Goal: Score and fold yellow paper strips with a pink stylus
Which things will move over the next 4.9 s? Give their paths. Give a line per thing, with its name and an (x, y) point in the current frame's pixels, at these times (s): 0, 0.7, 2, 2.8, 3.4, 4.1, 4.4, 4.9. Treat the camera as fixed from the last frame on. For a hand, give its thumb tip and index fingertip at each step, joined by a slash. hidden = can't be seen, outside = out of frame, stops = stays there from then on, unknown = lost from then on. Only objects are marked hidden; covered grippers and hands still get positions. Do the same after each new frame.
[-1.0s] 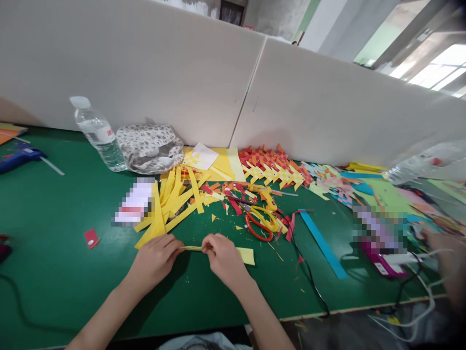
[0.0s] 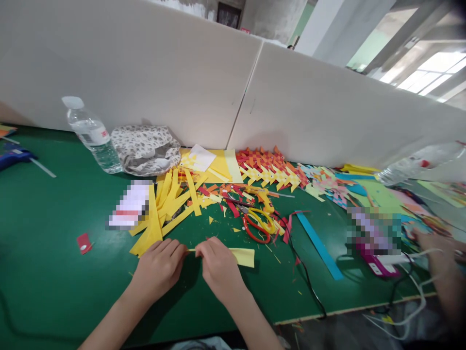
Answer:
pale yellow paper strip: (194, 251) (204, 220) (206, 225) (203, 224) (206, 224) (207, 227) stops
left hand: (184, 250)/(184, 254) (190, 220)/(197, 219) (196, 228)/(201, 230) (199, 225)/(197, 230) (201, 226)/(200, 226) (202, 230)/(201, 234) (204, 237)/(204, 240) (202, 232)/(200, 239)
right hand: (208, 253)/(196, 258) (213, 224)/(205, 224) (215, 225)/(211, 231) (217, 221)/(229, 217) (221, 219)/(228, 218) (214, 222)/(215, 220) (209, 227)/(208, 245) (202, 234)/(210, 252)

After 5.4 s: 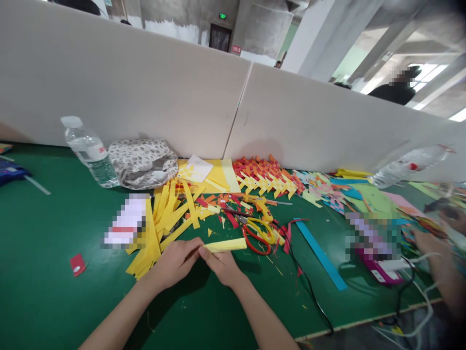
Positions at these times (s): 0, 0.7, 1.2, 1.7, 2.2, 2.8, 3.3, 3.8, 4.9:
pale yellow paper strip: (206, 248) (210, 249) (211, 253) (210, 252) (207, 247) (227, 237) (242, 237) (245, 236) (234, 259)
right hand: (202, 249)/(193, 242) (205, 247)/(207, 261) (218, 246)/(216, 258) (237, 232)/(231, 253) (222, 235)/(223, 259) (218, 231)/(220, 255) (216, 231)/(219, 255) (215, 235)/(218, 254) (204, 241)/(207, 259)

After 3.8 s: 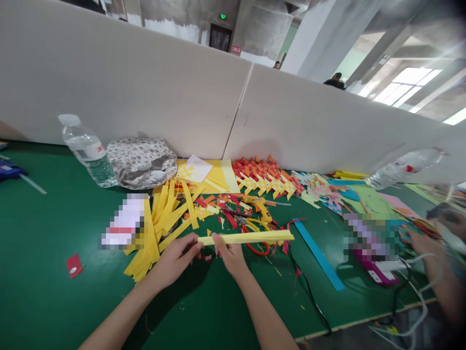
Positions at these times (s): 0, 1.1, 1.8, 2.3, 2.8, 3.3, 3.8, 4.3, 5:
pale yellow paper strip: (245, 237) (234, 260) (228, 241) (231, 245) (212, 245) (210, 243) (208, 246) (205, 241) (192, 233)
left hand: (203, 243)/(199, 256) (203, 247)/(200, 259) (204, 246)/(197, 260) (201, 246)/(193, 259) (197, 240)/(190, 254) (195, 236)/(187, 257) (202, 246)/(195, 261) (198, 238)/(186, 258) (199, 236)/(195, 227)
right hand: (214, 236)/(218, 254) (203, 242)/(206, 259) (214, 232)/(222, 259) (211, 238)/(216, 262) (208, 234)/(215, 257) (216, 230)/(223, 259) (203, 242)/(208, 263) (220, 229)/(222, 255) (218, 229)/(220, 230)

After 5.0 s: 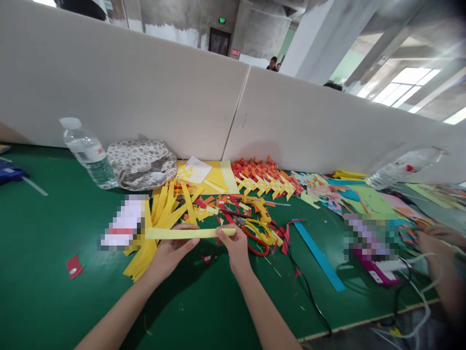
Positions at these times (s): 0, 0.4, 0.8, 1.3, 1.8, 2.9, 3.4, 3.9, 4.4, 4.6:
pale yellow paper strip: (191, 233) (190, 228) (207, 231) (220, 235) (232, 237) (233, 234) (233, 234) (235, 234) stops
left hand: (197, 236)/(194, 227) (180, 222)/(178, 223) (185, 225)/(181, 223) (196, 233)/(196, 233) (204, 242)/(205, 241) (203, 248)/(206, 240) (204, 244)/(204, 245) (205, 247)/(203, 239) (203, 243)/(200, 237) (202, 243)/(199, 240)
right hand: (217, 229)/(219, 231) (215, 231)/(215, 233) (228, 224)/(230, 222) (213, 234)/(214, 223) (209, 237)/(209, 229) (215, 240)/(210, 235) (208, 238)/(211, 235) (210, 235)/(214, 235) stops

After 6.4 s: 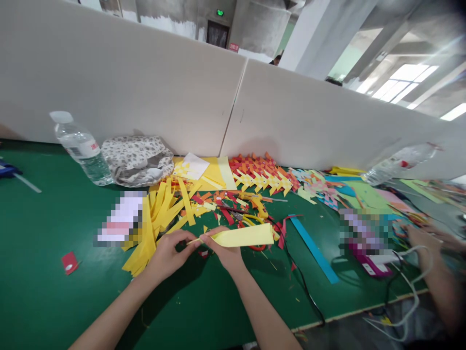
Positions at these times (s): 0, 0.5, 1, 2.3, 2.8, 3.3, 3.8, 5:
pale yellow paper strip: (232, 238) (223, 217) (219, 213) (185, 229) (189, 237) (182, 249) (194, 229) (202, 236)
left hand: (200, 242)/(198, 246) (197, 238)/(195, 245) (199, 238)/(198, 243) (189, 230)/(192, 231) (190, 228)/(190, 227) (173, 218)/(172, 213) (195, 235)/(196, 219) (202, 248)/(199, 247)
right hand: (203, 236)/(208, 236) (213, 226)/(218, 213) (204, 232)/(208, 223) (193, 252)/(189, 236) (196, 262)/(189, 247) (191, 275)/(180, 257) (190, 252)/(191, 238) (202, 240)/(213, 222)

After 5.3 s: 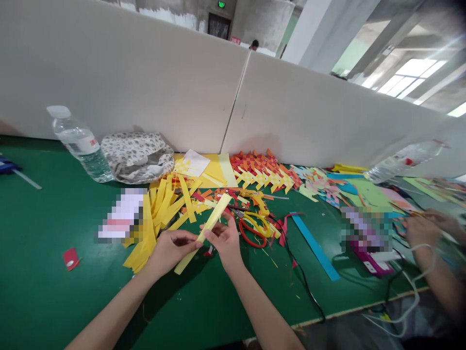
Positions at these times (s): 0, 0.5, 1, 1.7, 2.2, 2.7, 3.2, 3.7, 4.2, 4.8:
pale yellow paper strip: (204, 232) (204, 234) (203, 241) (197, 240) (193, 243) (184, 260) (179, 277) (192, 253) (196, 241) (201, 231)
left hand: (203, 245)/(201, 244) (205, 243)/(201, 246) (205, 244)/(198, 250) (202, 240)/(196, 251) (202, 239)/(198, 254) (204, 239)/(200, 255) (205, 239)/(203, 255) (206, 244)/(207, 255) (203, 239)/(205, 247) (200, 237)/(199, 248)
right hand: (204, 233)/(219, 214) (203, 232)/(219, 217) (206, 231)/(222, 215) (209, 227)/(223, 213) (212, 224)/(226, 211) (206, 229)/(217, 213) (205, 228)/(216, 216) (215, 222)/(227, 210) (210, 225)/(226, 211) (199, 234)/(212, 212)

